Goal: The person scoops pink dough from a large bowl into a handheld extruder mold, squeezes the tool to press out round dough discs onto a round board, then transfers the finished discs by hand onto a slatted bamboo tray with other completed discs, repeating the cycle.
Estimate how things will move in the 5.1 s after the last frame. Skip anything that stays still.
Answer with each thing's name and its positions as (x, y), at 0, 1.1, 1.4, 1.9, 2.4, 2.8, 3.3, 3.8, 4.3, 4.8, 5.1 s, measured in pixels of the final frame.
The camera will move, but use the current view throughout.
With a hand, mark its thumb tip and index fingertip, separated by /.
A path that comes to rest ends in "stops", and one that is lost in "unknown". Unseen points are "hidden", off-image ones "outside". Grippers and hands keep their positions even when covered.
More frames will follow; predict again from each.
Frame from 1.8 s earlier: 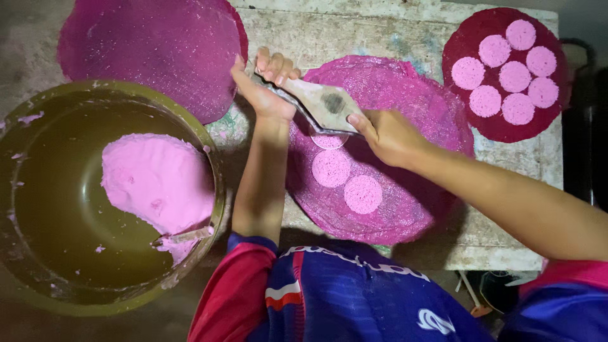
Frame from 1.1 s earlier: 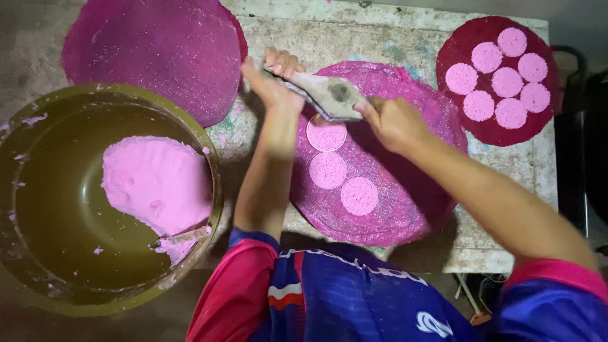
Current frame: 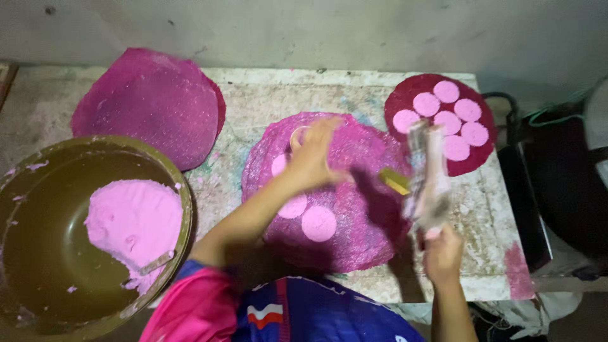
two-handled dough extruder press: (426, 181) (110, 331) (85, 280) (68, 284) (64, 276) (89, 242) (147, 242) (87, 225) (93, 214) (151, 240) (125, 234)
flat dough-covered spatula: (155, 264) (155, 264) (155, 264) (184, 249) (206, 238) (155, 217) (171, 236) (159, 242) (166, 223) (170, 234) (149, 225)
left hand: (351, 184)/(339, 122) outside/(102, 341) (115, 291)/(116, 284) (84, 266)/(49, 263) (82, 257)/(60, 250) (111, 239)/(54, 221) (161, 238)/(154, 226) (115, 217)/(67, 205) (104, 213)/(51, 201) (159, 243)/(158, 230) (144, 243)/(127, 223)
right hand: (427, 222)/(423, 231) (213, 252)/(203, 241) (166, 230)/(151, 205) (160, 234)/(150, 230) (221, 238)/(219, 238) (189, 206)/(181, 205) (170, 245)/(158, 237) (187, 247)/(169, 232) (201, 220)/(189, 210) (163, 252)/(150, 242) (150, 239)/(146, 228)

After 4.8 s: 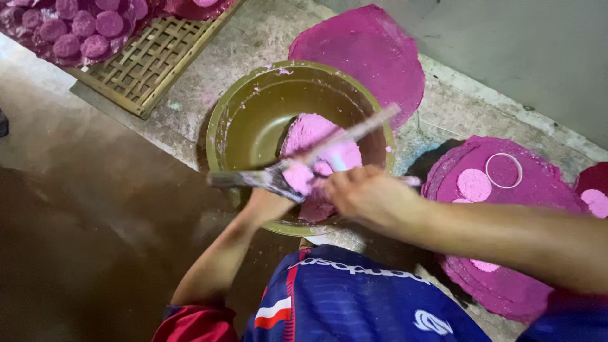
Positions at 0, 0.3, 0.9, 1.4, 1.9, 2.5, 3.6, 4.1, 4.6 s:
two-handled dough extruder press: (295, 174) (294, 159) (292, 156) (263, 126) (248, 107) (411, 198) (561, 300) (544, 258) (462, 244)
thin white ring mold: (503, 171) (503, 171) (503, 171) (503, 171) (503, 171) (503, 171) (503, 171) (438, 187) (457, 209)
round magenta mesh mat: (505, 226) (505, 226) (505, 226) (505, 226) (505, 226) (505, 226) (461, 220) (466, 210) (524, 202)
flat dough-covered spatula: (351, 182) (341, 165) (333, 178) (302, 168) (302, 164) hidden (326, 195) stops
left hand: (300, 180)/(304, 168) (302, 175)/(301, 151) (298, 163)/(304, 132) (280, 134)/(261, 107) (265, 124)/(244, 98) (370, 225)/(387, 209) (448, 150)/(446, 146) (396, 209)/(393, 194) (421, 153)/(469, 150)
right hand: (347, 195)/(341, 181) (348, 179)/(347, 168) (330, 179)/(332, 169) (319, 179)/(307, 155) (333, 182)/(319, 162) (516, 166)/(481, 94) outside/(515, 308) (521, 318)/(501, 272) (506, 282)/(451, 283)

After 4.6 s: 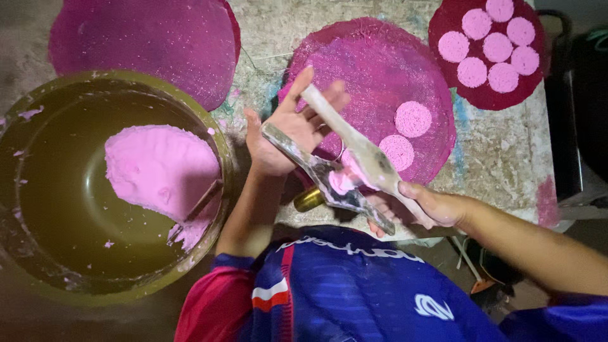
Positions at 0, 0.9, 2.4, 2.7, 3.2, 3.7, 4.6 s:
two-handled dough extruder press: (350, 171) (340, 135) (347, 112) (405, 99) (420, 99) (342, 95) (315, 88)
thin white ring mold: (328, 144) (328, 144) (328, 144) (325, 146) (320, 108) stops
left hand: (250, 116)/(304, 77) (262, 90)/(267, 89) (275, 82)/(280, 78) (328, 172)/(323, 118) (329, 126)/(311, 75) (246, 41)/(276, 50) (224, 38)/(252, 54)
right hand: (402, 179)/(371, 197) (374, 139)/(382, 180) (389, 139)/(372, 149) (455, 138)/(402, 121) (465, 140)/(416, 120) (375, 99)/(386, 138) (345, 97)/(357, 110)

